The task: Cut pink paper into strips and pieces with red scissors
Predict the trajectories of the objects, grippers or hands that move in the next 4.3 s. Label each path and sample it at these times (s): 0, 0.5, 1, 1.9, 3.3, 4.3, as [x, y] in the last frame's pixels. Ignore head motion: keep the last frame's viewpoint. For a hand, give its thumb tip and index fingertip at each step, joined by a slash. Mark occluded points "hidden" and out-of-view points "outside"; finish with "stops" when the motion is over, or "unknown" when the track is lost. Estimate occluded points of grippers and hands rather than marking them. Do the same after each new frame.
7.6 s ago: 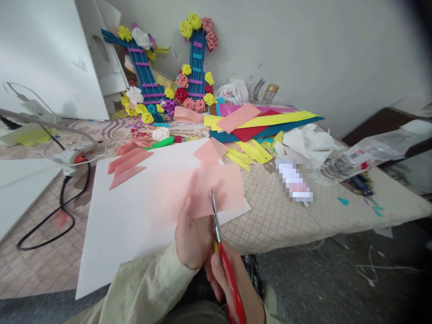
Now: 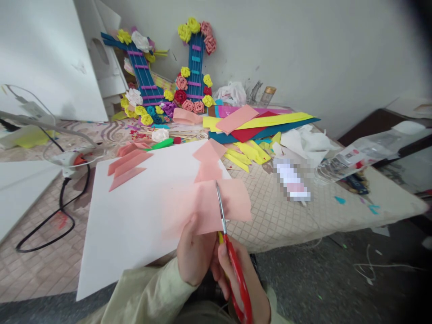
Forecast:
red-handled scissors: [225, 237] [225, 236] [224, 235] [223, 230] [247, 173] [225, 177]
pink paper sheet: hidden hidden [206, 206] [191, 203] [182, 202] [184, 200]
small pink paper piece: hidden hidden hidden [232, 195] [208, 175] [208, 175]
right hand: [217, 243]/[216, 264] [217, 241]/[215, 262] [217, 239]/[215, 258] [217, 229]/[214, 260] [233, 181]/[237, 192] [209, 189]/[220, 188]

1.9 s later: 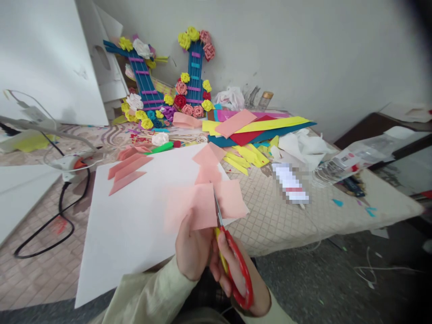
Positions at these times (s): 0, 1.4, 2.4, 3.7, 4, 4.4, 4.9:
red-handled scissors: [223, 234] [246, 177] [224, 181] [217, 270] [211, 264] [208, 262] [207, 265]
pink paper sheet: [192, 207] [182, 207] [185, 204] [192, 188] [193, 191] [194, 195] [197, 197]
small pink paper piece: [232, 199] [209, 179] [209, 179] hidden hidden hidden hidden
left hand: [195, 206]/[216, 192] [178, 207]/[180, 207] [190, 203]/[200, 193] [168, 196]/[176, 176] [169, 197]/[181, 178] [173, 202]/[191, 185] [175, 204]/[196, 186]
right hand: [217, 233]/[214, 264] [232, 185]/[236, 195] [209, 193]/[220, 192] [210, 298]/[209, 290] [205, 293]/[204, 286] [199, 286]/[199, 282] [195, 293]/[197, 286]

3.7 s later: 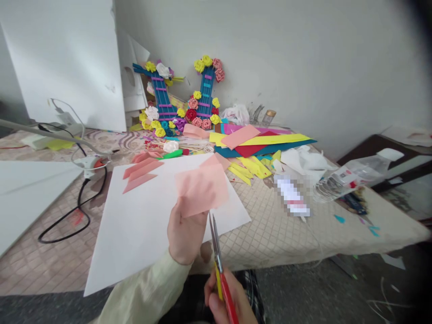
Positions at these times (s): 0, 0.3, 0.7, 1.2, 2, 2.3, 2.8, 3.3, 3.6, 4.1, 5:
red-handled scissors: [220, 270] [215, 265] [211, 261] stops
pink paper sheet: [202, 190] [203, 193] [204, 196] [205, 199] stops
left hand: [181, 195]/[189, 178] [181, 196]/[193, 180] [184, 201]/[201, 187] [186, 203]/[204, 189] [186, 204]/[205, 188] [189, 203]/[209, 189] [189, 203]/[208, 189] [189, 204]/[205, 189] stops
right hand: [214, 293]/[211, 290] [208, 289]/[206, 286] [204, 280]/[202, 281] [201, 285]/[200, 283] [196, 284]/[200, 280] [197, 287]/[197, 278] unknown

